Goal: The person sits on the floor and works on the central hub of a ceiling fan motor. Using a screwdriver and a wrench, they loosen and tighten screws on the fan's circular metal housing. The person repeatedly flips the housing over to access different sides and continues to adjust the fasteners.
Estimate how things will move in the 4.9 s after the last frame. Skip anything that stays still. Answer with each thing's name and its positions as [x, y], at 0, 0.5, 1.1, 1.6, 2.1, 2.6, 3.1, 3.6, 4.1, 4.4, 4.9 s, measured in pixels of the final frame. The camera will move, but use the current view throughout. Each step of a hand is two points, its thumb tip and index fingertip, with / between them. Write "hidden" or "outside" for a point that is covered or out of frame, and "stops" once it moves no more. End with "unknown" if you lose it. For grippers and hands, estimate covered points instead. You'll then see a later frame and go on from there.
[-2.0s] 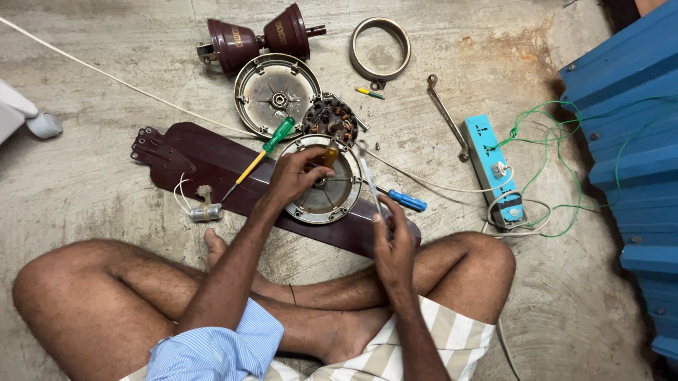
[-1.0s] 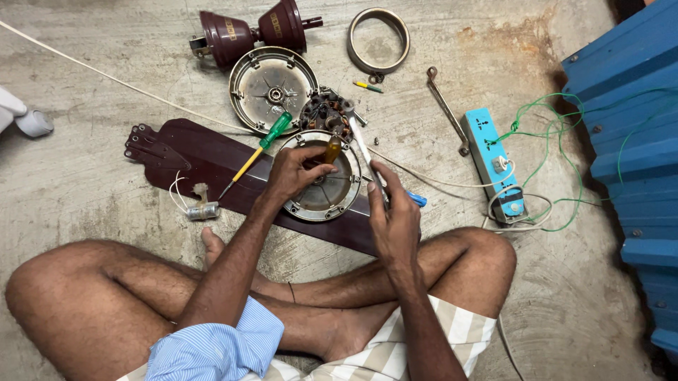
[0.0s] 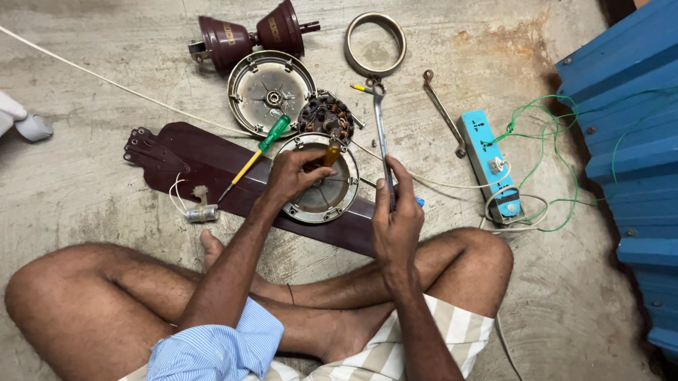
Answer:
amber-handled screwdriver: [329, 159] [331, 158] [329, 158] [298, 142] [299, 145] [321, 155] [329, 161] [321, 153] [326, 157] [330, 159] [332, 159]
silver ring wrench: [382, 143] [359, 152] [372, 148] [379, 187] [371, 191] [367, 192] [368, 165] [367, 174] [356, 160] [374, 159] [368, 168]
left hand: [330, 173]/[327, 156] [334, 173]/[331, 153] [329, 174]/[327, 158] [306, 147]/[306, 140] [304, 153]/[308, 141] [326, 167]/[323, 151] [329, 172]/[325, 160] [326, 169]/[322, 154] [330, 174]/[324, 160] [331, 176]/[326, 161] [333, 176]/[330, 162]
right hand: [376, 185]/[380, 164] [370, 185]/[371, 160] [370, 190]/[370, 168] [376, 215]/[384, 195] [369, 217]/[375, 198] [366, 217]/[371, 197] [369, 202]/[377, 180] [366, 205]/[376, 185] [365, 189]/[367, 169] [377, 189]/[378, 171] [376, 190]/[378, 171]

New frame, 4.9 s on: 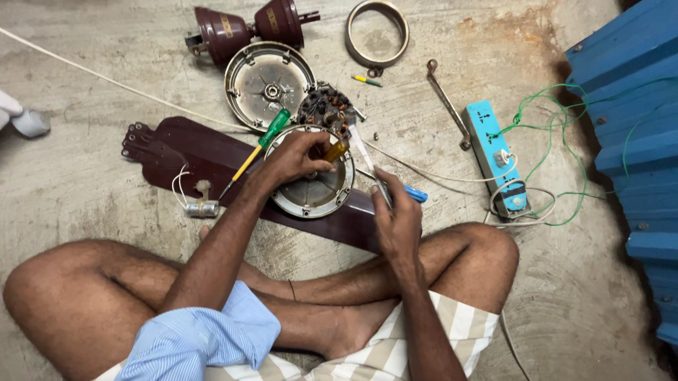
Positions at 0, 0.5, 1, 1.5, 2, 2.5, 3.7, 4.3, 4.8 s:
amber-handled screwdriver: [333, 153] [334, 155] [336, 156] [335, 156] [335, 157] [332, 161] [263, 152] stops
silver ring wrench: [369, 164] [367, 170] [365, 170] [415, 151] [435, 148] [358, 174] [365, 188] [362, 189] [364, 183]
round metal fan housing cover: [309, 171] [309, 171] [309, 171] [309, 171] [309, 171] [302, 176] [291, 175] stops
left hand: [335, 171]/[331, 157] [335, 172]/[331, 157] [335, 173]/[332, 158] [333, 172]/[332, 155] [332, 172]/[331, 154] [330, 171]/[329, 157] [281, 176]/[254, 148] [290, 174]/[256, 154] [292, 176]/[257, 157]
right hand: [377, 187]/[379, 166] [375, 193]/[379, 174] [384, 192]/[387, 176] [401, 188]/[410, 172] [404, 185]/[420, 170] [380, 194]/[387, 177] [368, 210]/[371, 201] [364, 214]/[372, 201] [326, 189]/[329, 181]

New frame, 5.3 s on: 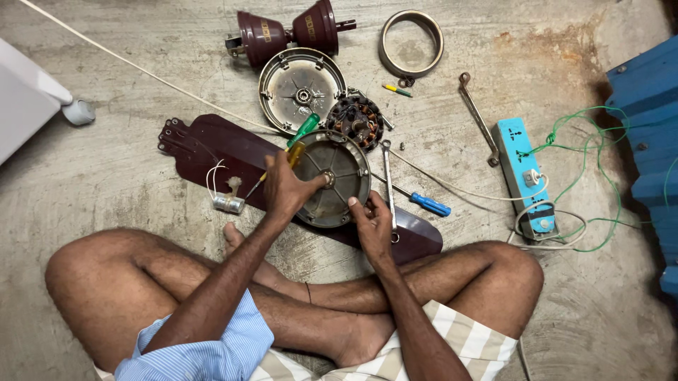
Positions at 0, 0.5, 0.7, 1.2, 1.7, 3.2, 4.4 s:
amber-handled screwdriver: [292, 158] [304, 156] [315, 163] [342, 192] [332, 199] [342, 207] [337, 203]
round metal fan housing cover: [326, 179] [324, 188] [323, 188] [322, 191] [323, 190] [330, 192] [327, 203]
left hand: [325, 181]/[290, 160] [313, 167]/[312, 148] [321, 176]/[324, 155] [337, 199]/[343, 186] [302, 149]/[298, 144] [307, 152]/[304, 159] [315, 159]/[308, 162]
right hand: [350, 200]/[350, 196] [353, 198]/[349, 202] [354, 199]/[351, 201] [349, 194]/[352, 182] [332, 209]/[341, 206] [341, 218]/[352, 213] [343, 211]/[338, 193]

